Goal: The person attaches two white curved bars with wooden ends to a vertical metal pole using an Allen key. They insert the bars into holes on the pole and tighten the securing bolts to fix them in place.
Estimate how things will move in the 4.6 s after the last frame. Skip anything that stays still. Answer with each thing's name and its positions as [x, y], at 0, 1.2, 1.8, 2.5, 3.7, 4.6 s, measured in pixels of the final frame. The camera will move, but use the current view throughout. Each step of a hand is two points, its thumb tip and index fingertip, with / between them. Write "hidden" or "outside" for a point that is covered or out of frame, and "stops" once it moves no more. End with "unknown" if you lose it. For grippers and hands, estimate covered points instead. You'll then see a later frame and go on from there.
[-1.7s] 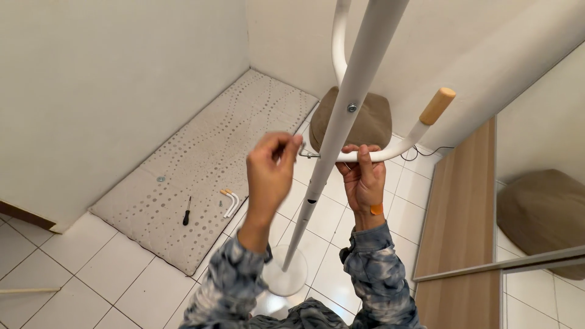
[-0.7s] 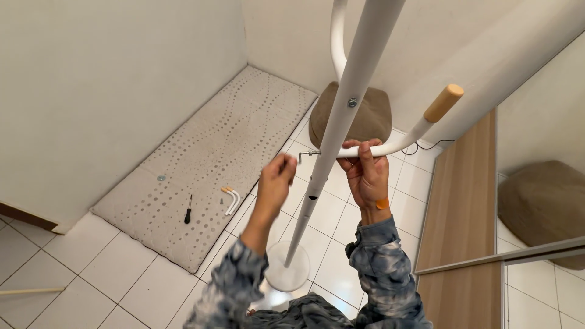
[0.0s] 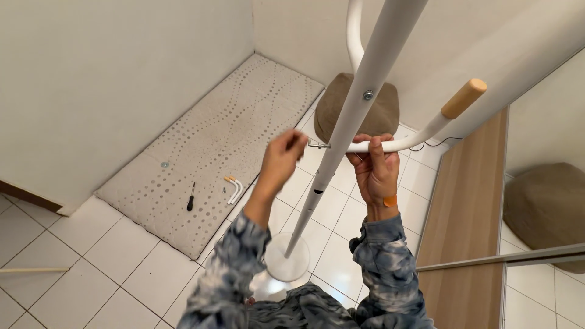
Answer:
metal Allen key: [309, 144] [310, 147] [308, 148] [312, 146] [316, 153] [320, 139]
left hand: [307, 134]/[307, 142] [303, 133]/[308, 133] [300, 146]/[305, 142] [307, 138]/[308, 135] [309, 162]/[309, 156] [318, 123]/[320, 117]

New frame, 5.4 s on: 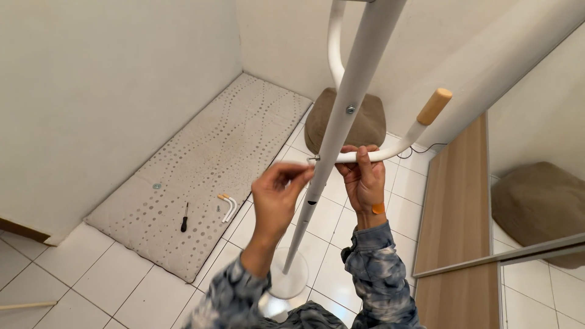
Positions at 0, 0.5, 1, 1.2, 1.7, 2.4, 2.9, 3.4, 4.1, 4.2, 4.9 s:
long white curved bar with wooden end: [403, 143] [405, 145] [403, 144] [405, 146] [406, 147] [410, 145] [404, 145] [406, 144] [412, 139] [412, 139] [417, 141]
metal Allen key: [309, 161] [309, 145] [305, 156] [311, 155] [310, 153] [316, 160] [308, 161] [309, 162] [312, 160] [310, 160] [315, 160]
left hand: [310, 175]/[307, 169] [305, 132]/[306, 129] [300, 148]/[303, 146] [311, 143]/[311, 136] [307, 145]/[307, 138] [314, 153]/[313, 146] [311, 153]/[306, 177] [314, 165]/[313, 176] [322, 176]/[315, 173] [319, 178]/[312, 174] [323, 178]/[318, 176]
right hand: [365, 149]/[359, 152] [365, 151]/[360, 153] [363, 152]/[359, 154] [366, 153]/[361, 154] [366, 154]/[361, 154] [368, 152]/[363, 155] [364, 152]/[359, 152] [363, 151]/[361, 152] [367, 146]/[364, 150] [367, 146]/[364, 148] [458, 113]/[424, 122]

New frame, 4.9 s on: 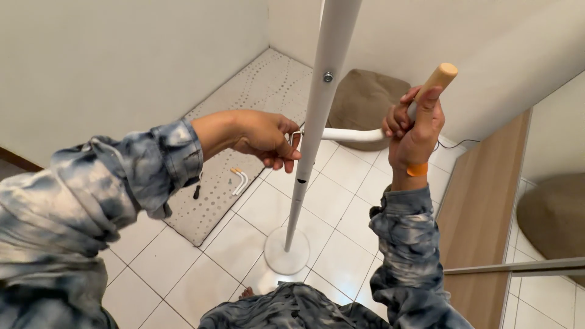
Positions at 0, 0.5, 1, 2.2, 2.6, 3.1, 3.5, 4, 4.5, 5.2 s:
long white curved bar with wooden end: [399, 123] [397, 122] [393, 118] [403, 109] [405, 105] [408, 105] [432, 107] [457, 119] [460, 179] [460, 179]
metal Allen key: [292, 137] [295, 140] [295, 141] [306, 138] [307, 135] [308, 134] [300, 135] [215, 192] [178, 228] [205, 243]
left hand: [298, 156]/[295, 153] [302, 160]/[307, 150] [302, 158]/[300, 151] [317, 159]/[314, 146] [316, 153]/[321, 144] [313, 146]/[319, 145] [304, 139]/[314, 135] [220, 195]/[227, 193] [180, 229]/[187, 226] [208, 242]/[211, 238]
right hand: [442, 93]/[409, 102] [448, 92]/[415, 104] [447, 92]/[415, 104] [317, 144]/[334, 131] [316, 143]/[333, 129] [319, 142]/[333, 128] [315, 145]/[328, 133] [307, 142]/[321, 143] [352, 169]/[387, 160] [251, 235]/[251, 234]

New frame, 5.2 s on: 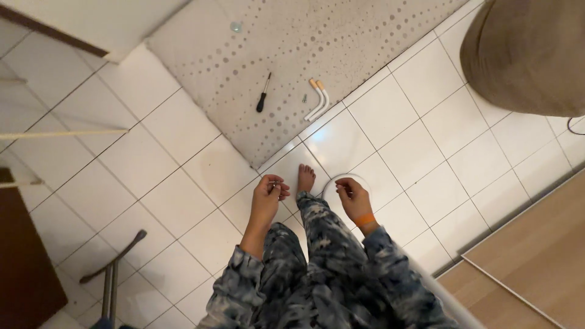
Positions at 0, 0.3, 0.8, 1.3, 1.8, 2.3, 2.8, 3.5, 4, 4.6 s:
short white curved bar with wooden end: [326, 98] [326, 98] [320, 74] [320, 67] [341, 134] [366, 205] [433, 281] outside [516, 223] [529, 201]
metal Allen key: [274, 186] [281, 151] [287, 91] [286, 86] [299, 141] [328, 176] hidden hidden hidden hidden
silver bolt: [303, 98] [303, 98] [303, 98] [293, 83] [308, 140] [346, 170] [392, 202] [497, 162] [544, 151] outside
white metal pole with round base: [430, 288] [430, 288] [430, 288] [430, 288] [430, 288] [430, 288] [430, 288] [430, 288] [495, 107] [517, 113]
left hand: [279, 185]/[283, 180] [291, 147]/[288, 149] [295, 89]/[291, 89] [293, 85]/[290, 85] [309, 141]/[307, 140] [344, 179]/[343, 177] [388, 210]/[392, 205] [505, 183]/[502, 172] outside outside
right hand: [339, 186]/[337, 182] [320, 152]/[319, 149] [310, 96]/[316, 98] [309, 84]/[314, 83] [329, 154]/[331, 152] [348, 204]/[353, 189] [408, 253]/[409, 246] [529, 218]/[575, 214] [463, 187]/[482, 176] [450, 188]/[460, 174]

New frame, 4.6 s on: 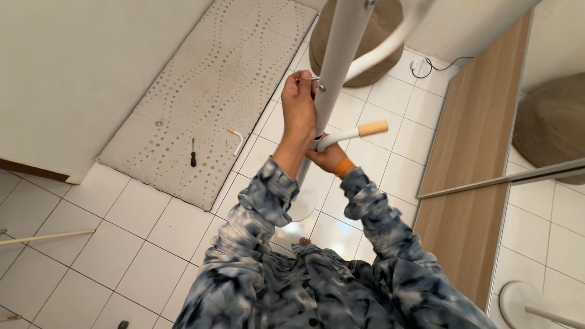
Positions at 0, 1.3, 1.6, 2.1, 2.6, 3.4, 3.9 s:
long white curved bar with wooden end: [395, 40] [334, 43] stops
short white curved bar with wooden end: [344, 135] [412, 128] [399, 139] [403, 139] [404, 138] [396, 131] [405, 139]
metal Allen key: hidden [260, 124] [262, 134] [279, 132] [283, 126] [299, 121] hidden
silver bolt: [322, 88] [340, 88] stops
silver bolt: [315, 79] [278, 116] [280, 129] [297, 130] [302, 127] [318, 126] [321, 124]
left hand: [307, 70]/[313, 73] [267, 114]/[273, 118] [269, 126]/[275, 130] [286, 125]/[292, 128] [291, 120]/[297, 124] [305, 117]/[313, 121] [317, 122]/[321, 123]
right hand: [304, 150]/[308, 140] [401, 124]/[395, 121] [372, 133]/[377, 126] [369, 125]/[373, 128] [367, 124]/[368, 126] [361, 121]/[359, 125] [375, 127]/[374, 130]

